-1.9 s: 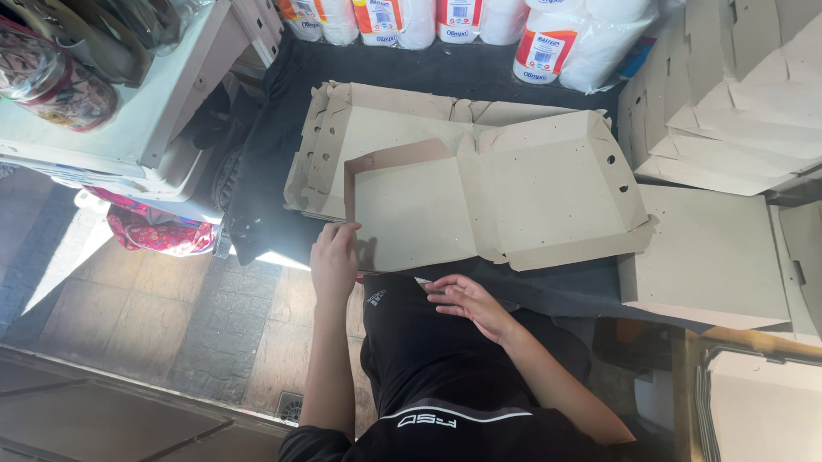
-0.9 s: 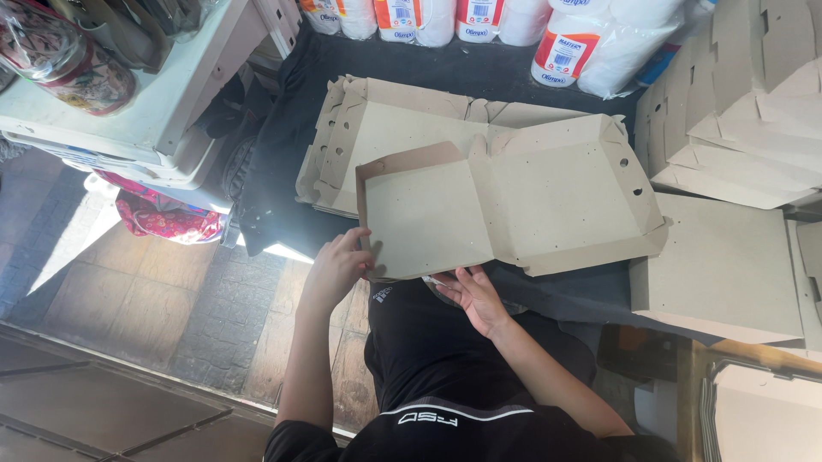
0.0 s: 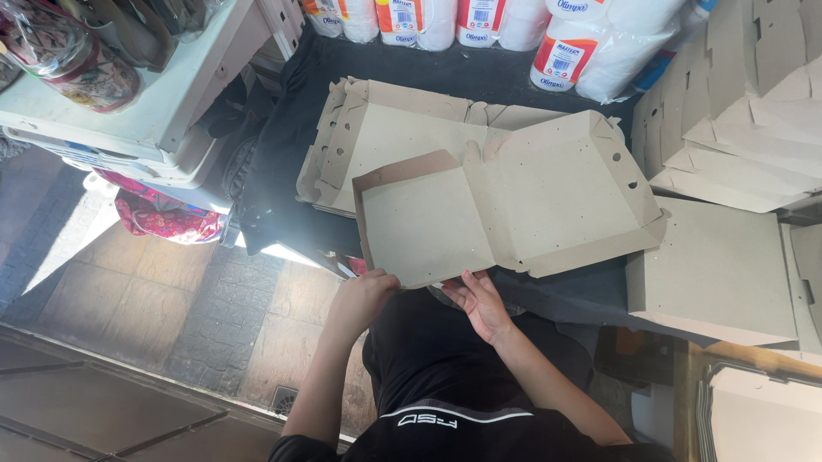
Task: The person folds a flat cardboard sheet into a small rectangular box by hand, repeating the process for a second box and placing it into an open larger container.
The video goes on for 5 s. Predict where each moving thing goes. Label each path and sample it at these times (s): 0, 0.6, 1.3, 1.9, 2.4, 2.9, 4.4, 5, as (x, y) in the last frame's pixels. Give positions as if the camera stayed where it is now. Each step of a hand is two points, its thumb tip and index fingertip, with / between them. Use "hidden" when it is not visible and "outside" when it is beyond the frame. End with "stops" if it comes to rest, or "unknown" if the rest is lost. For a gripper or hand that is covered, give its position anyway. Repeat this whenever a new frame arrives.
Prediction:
unfolded brown cardboard box: (495, 205) (494, 205) (496, 209) (498, 212) (499, 211) (498, 211) (475, 215) (460, 180)
left hand: (389, 292)/(396, 291) (398, 289)/(402, 294) (407, 264)/(406, 251) (377, 188)/(377, 175) (378, 193)/(378, 189) (383, 196)/(381, 191) (324, 237)/(322, 222) (315, 248)/(331, 226)
right hand: (463, 272)/(463, 257) (461, 274)/(464, 257) (461, 286)/(464, 265) (462, 288)/(464, 267) (462, 288)/(465, 267) (462, 288)/(465, 266) (456, 299)/(454, 274) (414, 252)/(415, 233)

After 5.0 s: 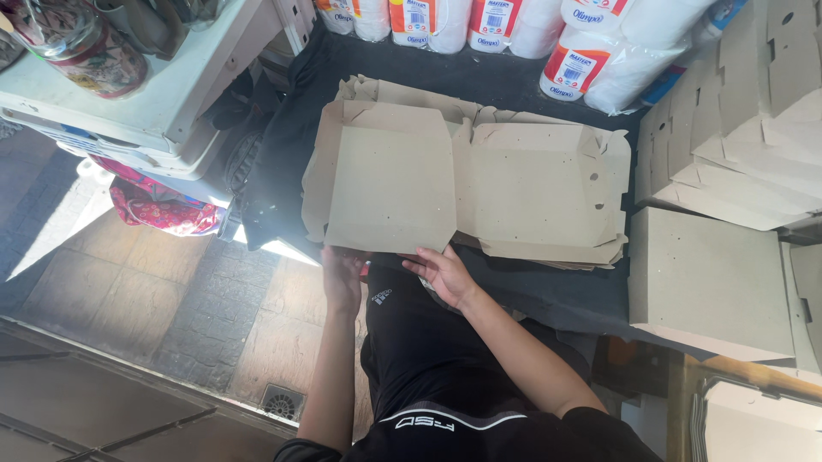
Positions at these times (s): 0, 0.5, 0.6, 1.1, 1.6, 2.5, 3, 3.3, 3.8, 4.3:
left hand: (319, 246)/(336, 224) (384, 213)/(391, 227) (383, 207)/(392, 220) (385, 211)/(401, 227) (497, 241)/(497, 236) (508, 260)/(503, 231) (508, 260)/(504, 230) (506, 260)/(502, 231) (552, 257)/(557, 234) (593, 221)/(594, 202)
right hand: (419, 254)/(420, 235) (427, 241)/(424, 227) (434, 241)/(426, 232) (452, 253)/(438, 249) (498, 275)/(491, 267) (590, 250)/(606, 236) (580, 247)/(594, 229) (591, 247)/(607, 231) (590, 252)/(598, 237) (591, 250)/(596, 239)

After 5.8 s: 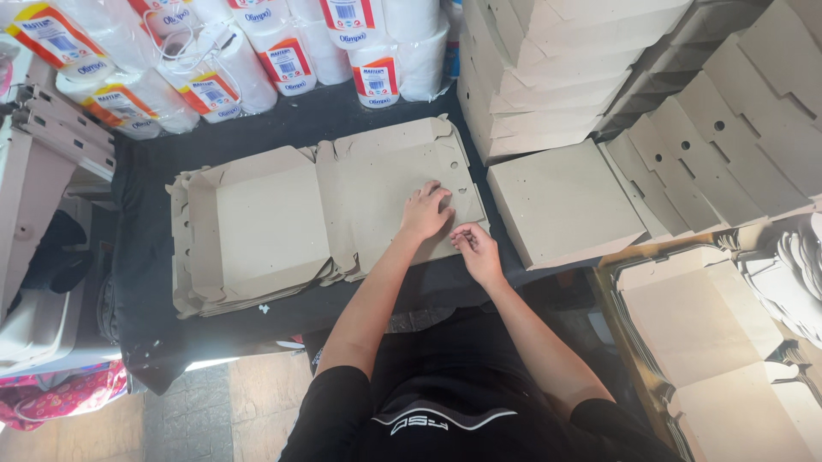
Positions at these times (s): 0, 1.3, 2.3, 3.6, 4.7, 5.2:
brown cardboard box with hinged lid: (565, 203) (564, 208) (560, 216) (401, 210) (384, 223) (390, 230)
left hand: (451, 210)/(448, 195) (450, 242)/(451, 228) (448, 241)/(451, 224) (355, 281)/(331, 263) (327, 287)/(324, 288) (316, 292)/(331, 301)
right hand: (460, 237)/(454, 233) (556, 262)/(564, 261) (557, 262)/(561, 267) (457, 239)/(466, 208) (445, 238)/(448, 212) (459, 233)/(456, 210)

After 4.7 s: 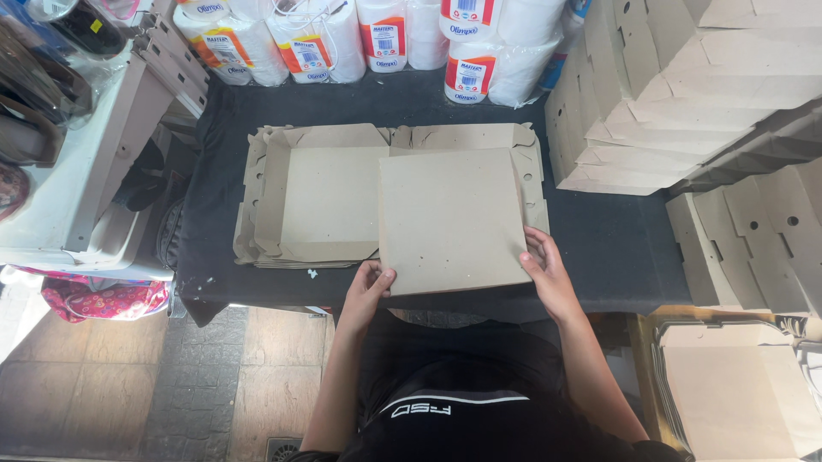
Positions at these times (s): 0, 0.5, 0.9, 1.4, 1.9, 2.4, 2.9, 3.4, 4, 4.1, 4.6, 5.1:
brown cardboard box with hinged lid: (453, 221) (461, 230) (474, 238) (463, 240) (424, 209) (406, 184) (422, 188) (422, 194) (416, 195) (416, 196) (420, 202) (420, 204)
left hand: (391, 270)/(385, 270) (389, 274)/(397, 285) (430, 297)/(417, 298) (406, 249)/(394, 248) (356, 228)/(344, 237) (337, 231)/(307, 222) (339, 243)/(342, 260) (320, 250)/(343, 261) (434, 244)/(443, 244) (454, 240)/(465, 235) (469, 252)/(470, 239) (471, 255)/(468, 238)
right hand: (521, 251)/(526, 226) (540, 251)/(537, 226) (578, 237)/(544, 223) (536, 249)/(546, 223) (538, 256)/(562, 228) (491, 272)/(508, 232) (528, 252)/(541, 221) (504, 249)/(516, 219) (487, 257)/(485, 230) (485, 263)/(484, 235) (479, 279)/(475, 256) (480, 285)/(475, 262)

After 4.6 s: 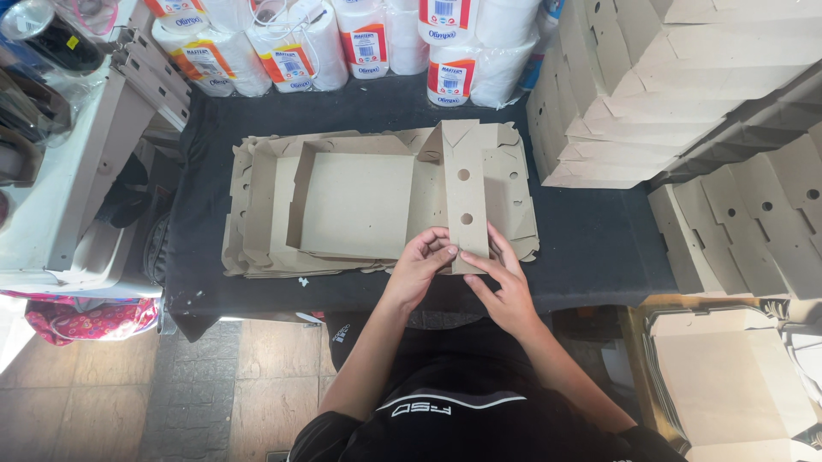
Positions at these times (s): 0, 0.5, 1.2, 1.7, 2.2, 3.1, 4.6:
left hand: (457, 248)/(458, 236) (459, 251)/(456, 235) (474, 263)/(477, 243) (478, 262)/(472, 246) (477, 251)/(477, 240) (476, 250)/(476, 239) (449, 169)/(449, 163)
right hand: (468, 275)/(463, 252) (469, 280)/(463, 258) (462, 280)/(483, 267) (467, 275)/(485, 252) (466, 276)/(485, 239) (466, 272)/(485, 232) (447, 320)/(465, 241)

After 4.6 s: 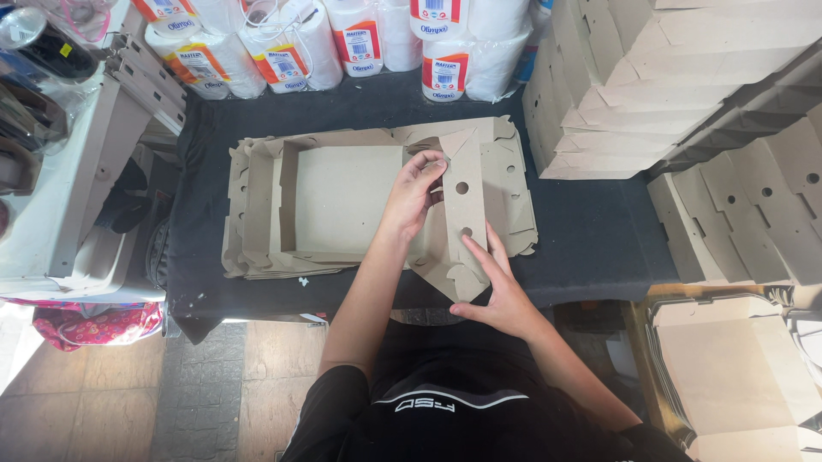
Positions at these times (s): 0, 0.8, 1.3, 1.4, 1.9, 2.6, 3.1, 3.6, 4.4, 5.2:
brown cardboard box with hinged lid: (398, 205) (388, 204) (383, 198) (383, 197) (402, 180) (413, 189) (413, 190) (412, 188) (425, 199) (431, 206)
left hand: (444, 164)/(444, 157) (434, 154)/(445, 139) (427, 155)/(428, 116) (433, 164)/(435, 129) (407, 248)/(424, 240) (423, 247)/(427, 245) (426, 249)/(434, 251) (422, 245)/(437, 247) (437, 165)/(437, 141) (443, 158)/(440, 157)
right hand: (446, 314)/(461, 235) (453, 313)/(467, 237) (471, 289)/(477, 231) (477, 280)/(477, 234) (498, 238)/(516, 219) (443, 260)/(466, 225) (442, 263)/(465, 232) (445, 259)/(469, 231) (465, 259)/(474, 248) (469, 281)/(471, 267)

